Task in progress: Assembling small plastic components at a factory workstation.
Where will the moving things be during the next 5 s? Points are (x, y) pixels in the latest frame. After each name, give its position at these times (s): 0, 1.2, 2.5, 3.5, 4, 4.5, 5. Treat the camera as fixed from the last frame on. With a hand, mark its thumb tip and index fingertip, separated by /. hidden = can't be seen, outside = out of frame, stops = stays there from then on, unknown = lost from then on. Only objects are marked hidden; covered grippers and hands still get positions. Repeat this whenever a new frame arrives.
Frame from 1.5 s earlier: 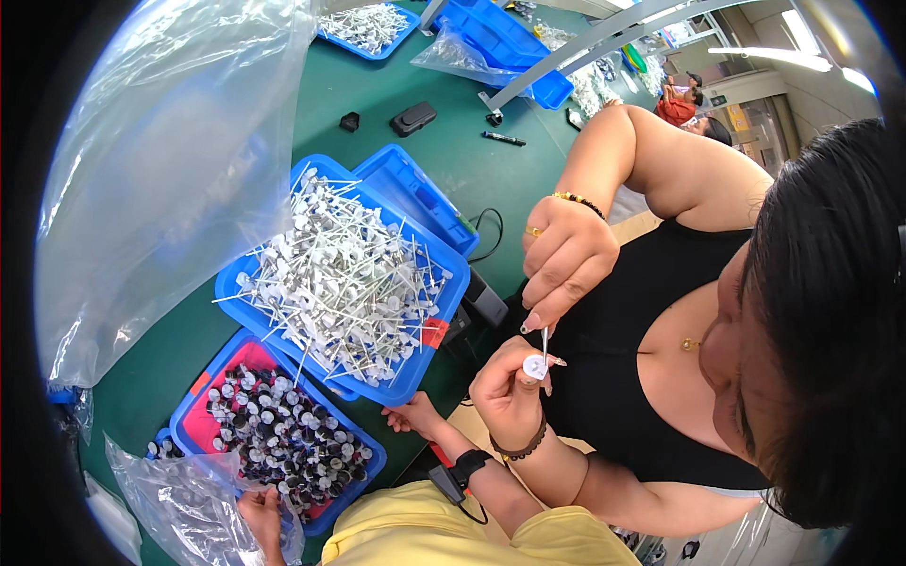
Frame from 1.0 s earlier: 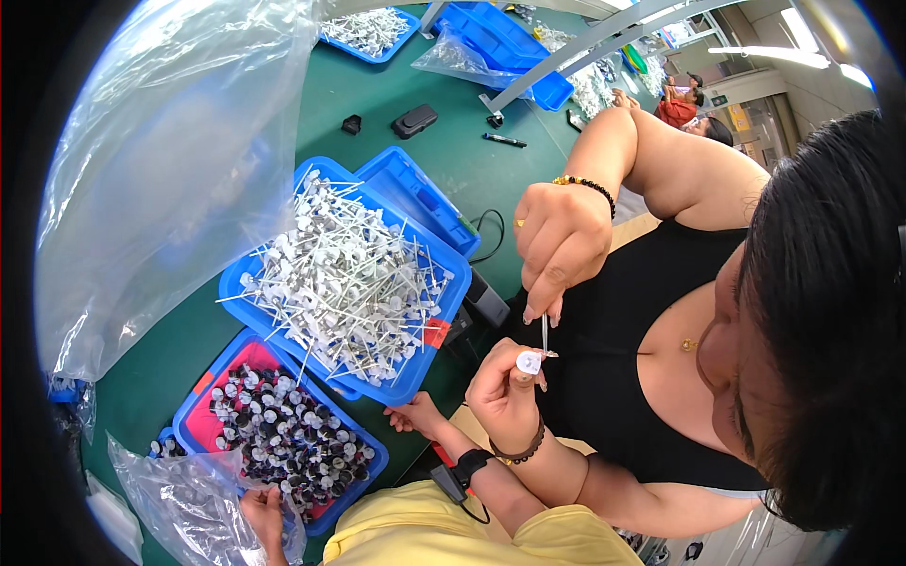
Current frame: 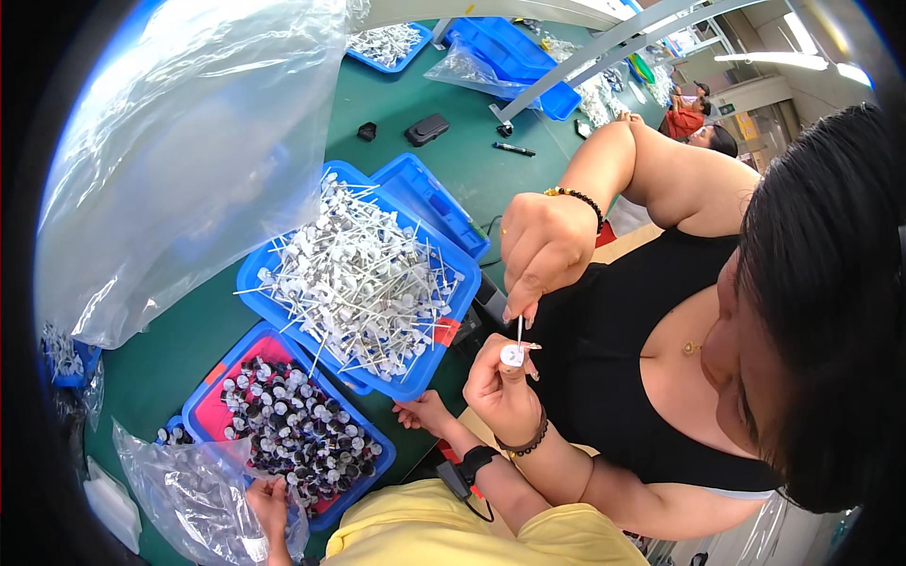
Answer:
left hand: (281, 481)/(279, 486) (296, 495)/(291, 496) (298, 525)/(297, 521) unknown
right hand: (396, 399)/(397, 409) (391, 394)/(395, 402) (389, 393)/(390, 397) (382, 400)/(384, 401) (366, 391)/(365, 387) (362, 409)/(346, 400) (363, 421)/(337, 406)

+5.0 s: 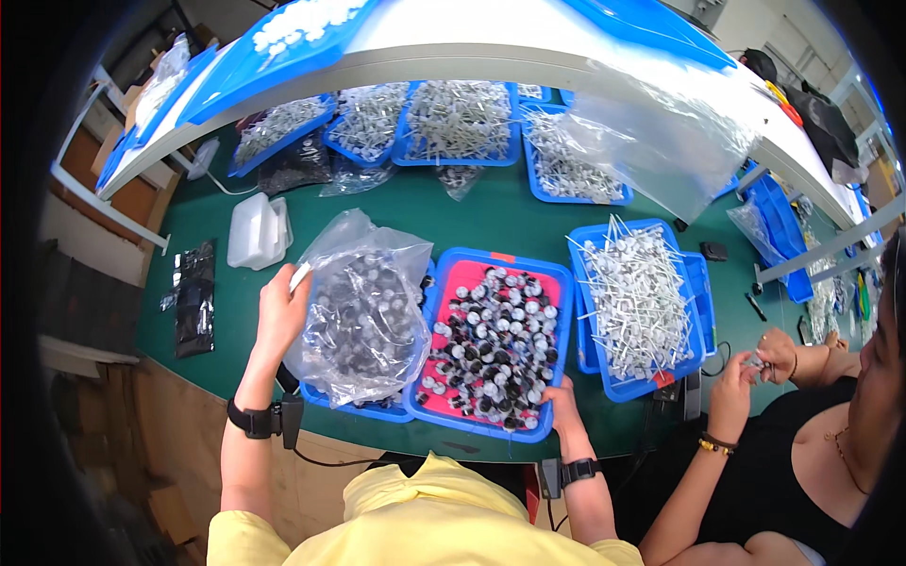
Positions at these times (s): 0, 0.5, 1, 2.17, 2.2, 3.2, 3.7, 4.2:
blue tray with pink liner: (493, 344) (485, 353) (416, 378) (418, 394) (418, 394) (405, 386) (409, 398) (393, 387)
clear plastic bag with white labels: (360, 308) (351, 280) (355, 231) (342, 257) (343, 256) (307, 303) (316, 319) (319, 322)
left hand: (308, 274)/(299, 282) (327, 284)/(318, 281) (328, 246)/(337, 249) (284, 341)/(282, 320) (289, 342)/(286, 328) (330, 316)/(320, 298) (395, 366)/(404, 347) (354, 344)/(375, 330)
right hand: (544, 396)/(536, 371) (570, 416)/(554, 387) (539, 407)/(511, 381) (528, 398)/(504, 385) (528, 398)/(503, 384) (512, 389)/(486, 371) (492, 382)/(470, 371) (481, 427)/(464, 377)

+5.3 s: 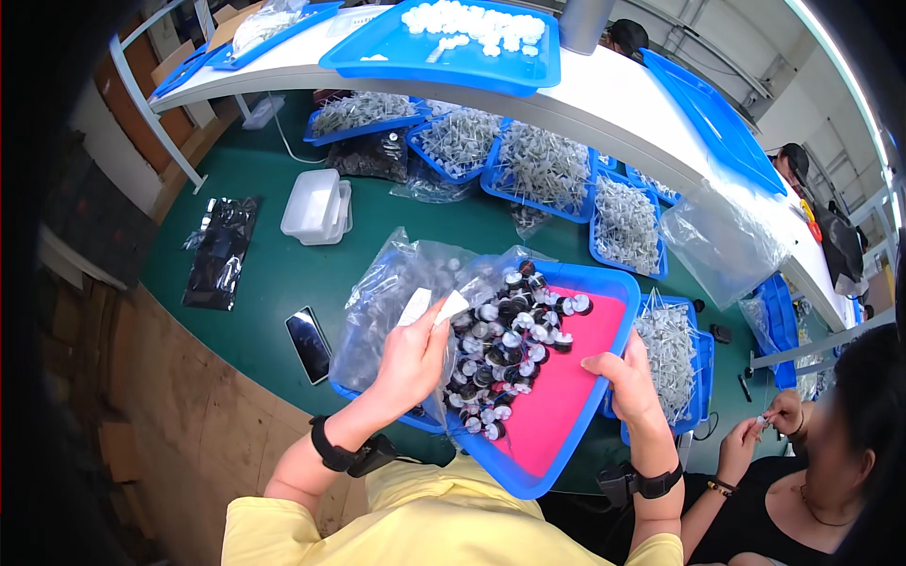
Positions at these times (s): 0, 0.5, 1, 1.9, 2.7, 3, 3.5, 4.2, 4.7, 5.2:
blue tray with pink liner: (535, 371) (520, 332) (488, 296) (504, 299) (759, 142) (744, 88) (717, 114) (719, 124) stops
clear plastic bag with white labels: (408, 311) (406, 309) (390, 305) (388, 287) (416, 293) (407, 296) (375, 297) (385, 293) (390, 306) (361, 282)
blue tray of white plastic discs: (453, 42) (453, 42) (453, 42) (453, 42) (453, 42) (453, 42) (453, 42) (455, 42) (429, 91) (403, 260)
left hand: (447, 323)/(447, 297) (443, 291)/(445, 262) (412, 290)/(416, 265) (382, 289)/(397, 279) (380, 287)/(393, 294) (362, 290)/(378, 296) (310, 281)/(322, 285) (321, 286)/(333, 287) (320, 297)/(331, 287) (365, 401)/(331, 387)
right hand: (587, 354)/(592, 313) (573, 302)/(597, 242) (528, 230)/(546, 174) (631, 249)/(646, 199) (824, 269)/(818, 259) (810, 155)/(803, 153) (789, 175)/(781, 181) (519, 59)/(533, 90) (531, 159)/(537, 139) (525, 404)/(547, 377)

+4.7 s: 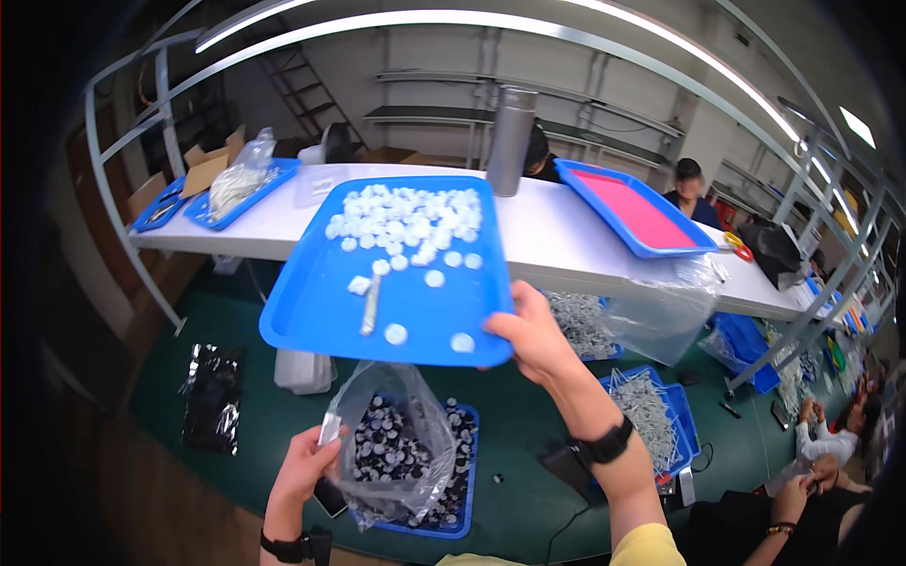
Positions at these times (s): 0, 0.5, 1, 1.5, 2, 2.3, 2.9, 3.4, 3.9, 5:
clear plastic bag with white labels: (389, 441) (359, 425) (330, 406) stops
blue tray of white plastic discs: (396, 269) (408, 411) (453, 435) (539, 424) (653, 365) (682, 336) hidden hidden hidden hidden
metal tweezers: (371, 304) (371, 304) (434, 458) (492, 429) (493, 446) (485, 449) hidden hidden (433, 437) (295, 440)
small black round component: (497, 478) (497, 478) (497, 478) (497, 478) (497, 478) (497, 478) (497, 478) (497, 478) (497, 478) (441, 456)
left hand: (336, 444)/(342, 435) (408, 515)/(381, 509) (443, 486)/(426, 487) (503, 451)/(493, 456) (509, 446)/(504, 446) (497, 448)/(497, 438) (484, 428)/(489, 435) (493, 430)/(495, 436) (435, 444)/(439, 440) (293, 453)/(291, 442)
right hand: (486, 319)/(486, 297) (524, 492)/(535, 469) (508, 517)/(519, 504) (568, 504)/(580, 493) (668, 414)/(676, 405) (686, 365)/(692, 361) (689, 334)/(690, 333) (727, 330)/(729, 330) (701, 338)/(697, 334) (450, 470)/(446, 454)

